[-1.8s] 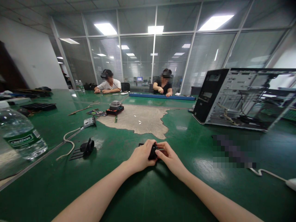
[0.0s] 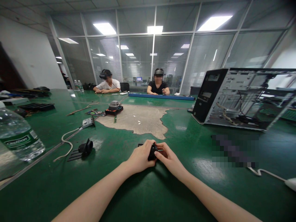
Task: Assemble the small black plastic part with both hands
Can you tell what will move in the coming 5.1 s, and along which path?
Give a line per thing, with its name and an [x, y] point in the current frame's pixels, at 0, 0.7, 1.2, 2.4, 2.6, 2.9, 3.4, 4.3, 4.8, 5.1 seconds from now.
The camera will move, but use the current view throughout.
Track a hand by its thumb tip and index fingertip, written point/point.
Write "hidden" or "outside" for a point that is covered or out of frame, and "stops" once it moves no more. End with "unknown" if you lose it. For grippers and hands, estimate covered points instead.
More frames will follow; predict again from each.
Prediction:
right hand: [156, 152]/[155, 147] [156, 152]/[155, 147] [156, 152]/[156, 149] [156, 152]/[156, 147] [156, 153]/[156, 149] [156, 152]/[155, 147] [156, 151]/[155, 147] [157, 152]/[156, 149] [161, 147]/[161, 144] [155, 152]/[156, 149]

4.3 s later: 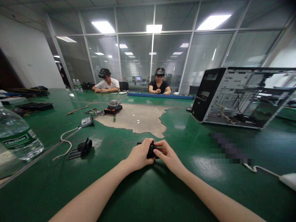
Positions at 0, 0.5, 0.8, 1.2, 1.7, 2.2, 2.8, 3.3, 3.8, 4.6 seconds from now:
right hand: [155, 150]/[155, 147] [159, 146]/[160, 142] [153, 151]/[154, 147] [154, 149]/[155, 147] [155, 150]/[154, 149] [154, 151]/[154, 149] [154, 151]/[153, 149] [154, 152]/[154, 150] [154, 153]/[153, 148] [155, 151]/[155, 146]

